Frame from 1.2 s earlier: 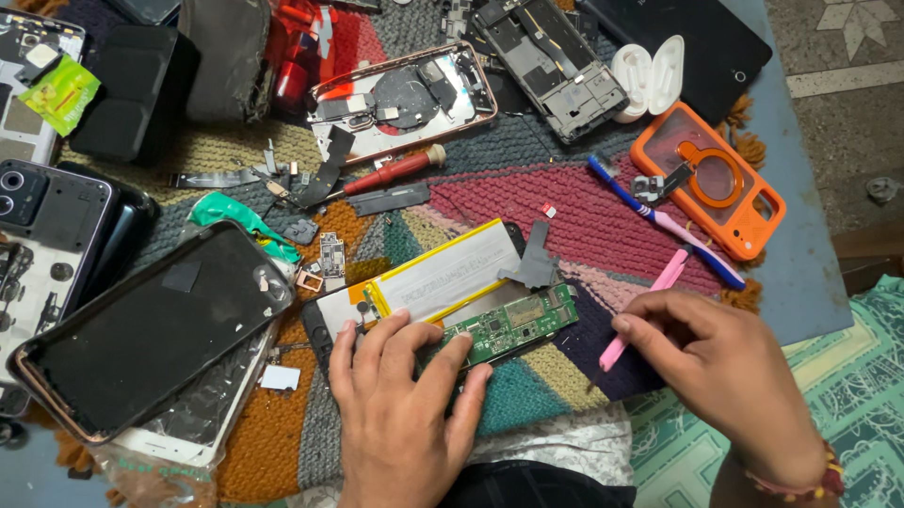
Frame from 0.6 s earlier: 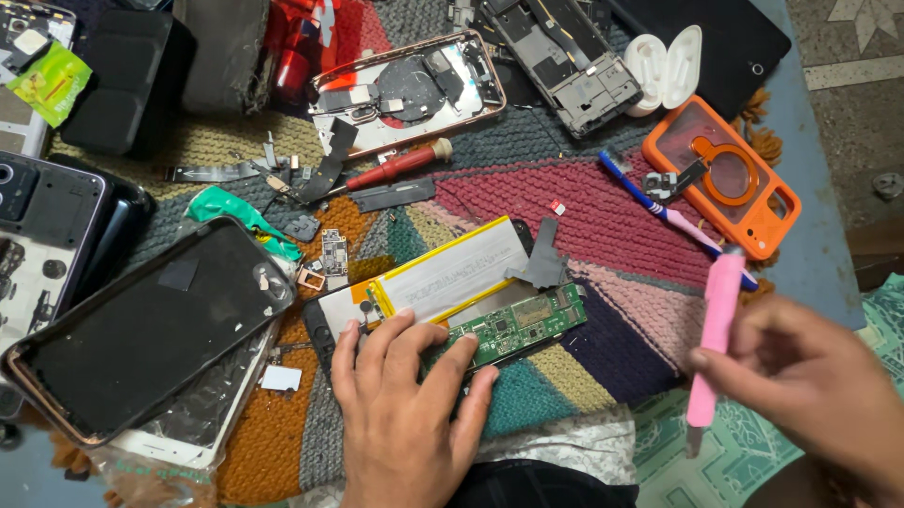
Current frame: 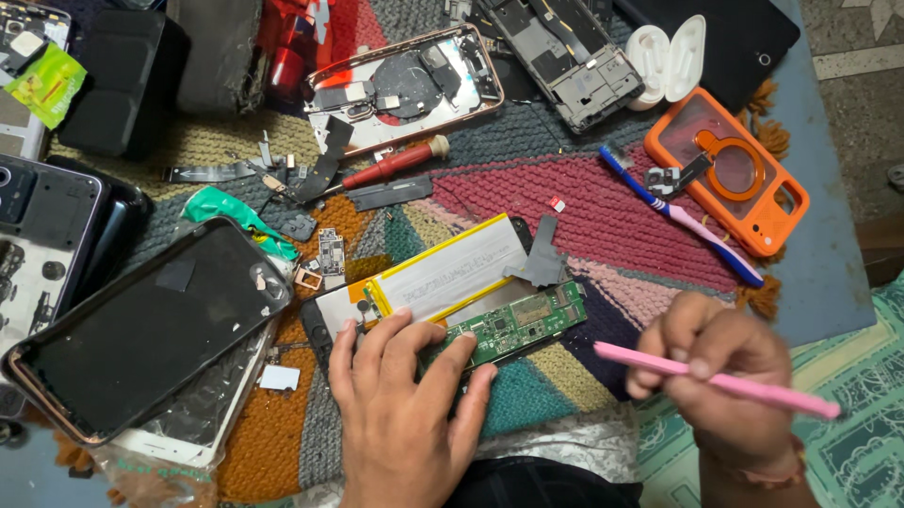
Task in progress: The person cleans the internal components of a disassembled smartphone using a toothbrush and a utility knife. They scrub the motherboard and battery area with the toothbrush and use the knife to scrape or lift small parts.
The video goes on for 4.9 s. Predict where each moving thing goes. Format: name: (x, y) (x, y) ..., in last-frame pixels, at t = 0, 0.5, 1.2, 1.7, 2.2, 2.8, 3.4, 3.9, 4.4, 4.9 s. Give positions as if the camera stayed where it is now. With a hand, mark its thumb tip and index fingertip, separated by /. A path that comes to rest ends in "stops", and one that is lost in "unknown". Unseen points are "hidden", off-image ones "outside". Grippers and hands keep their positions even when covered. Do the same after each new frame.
pink utility knife: (713, 380) (637, 397) (647, 401) (643, 404) (646, 399) stops
right hand: (671, 386)/(693, 377) (578, 380)/(612, 387) (585, 371)/(615, 379) (569, 374)/(600, 373) (573, 374)/(602, 372) (569, 372)/(599, 375) (571, 376)/(597, 375) (571, 369)/(600, 372) stops

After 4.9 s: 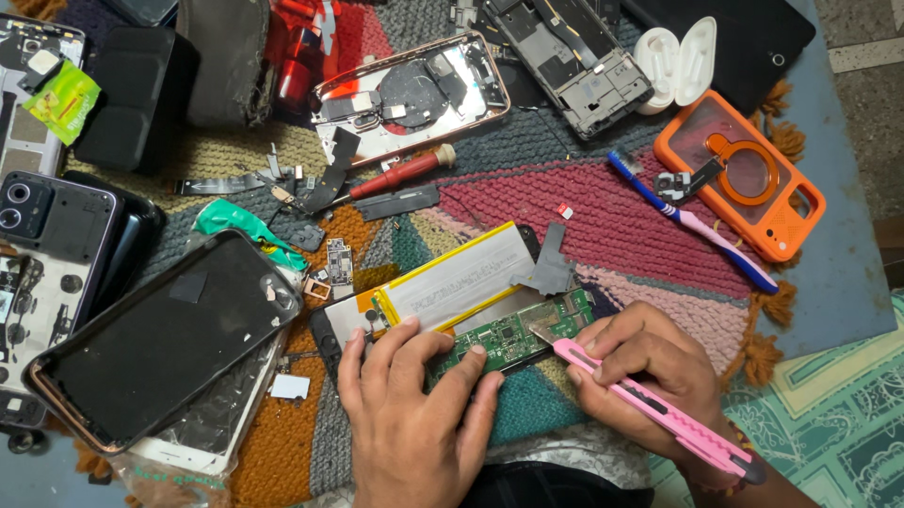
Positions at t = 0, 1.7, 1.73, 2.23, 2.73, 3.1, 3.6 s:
right hand: (575, 377)/(604, 381) (568, 380)/(592, 374) stops

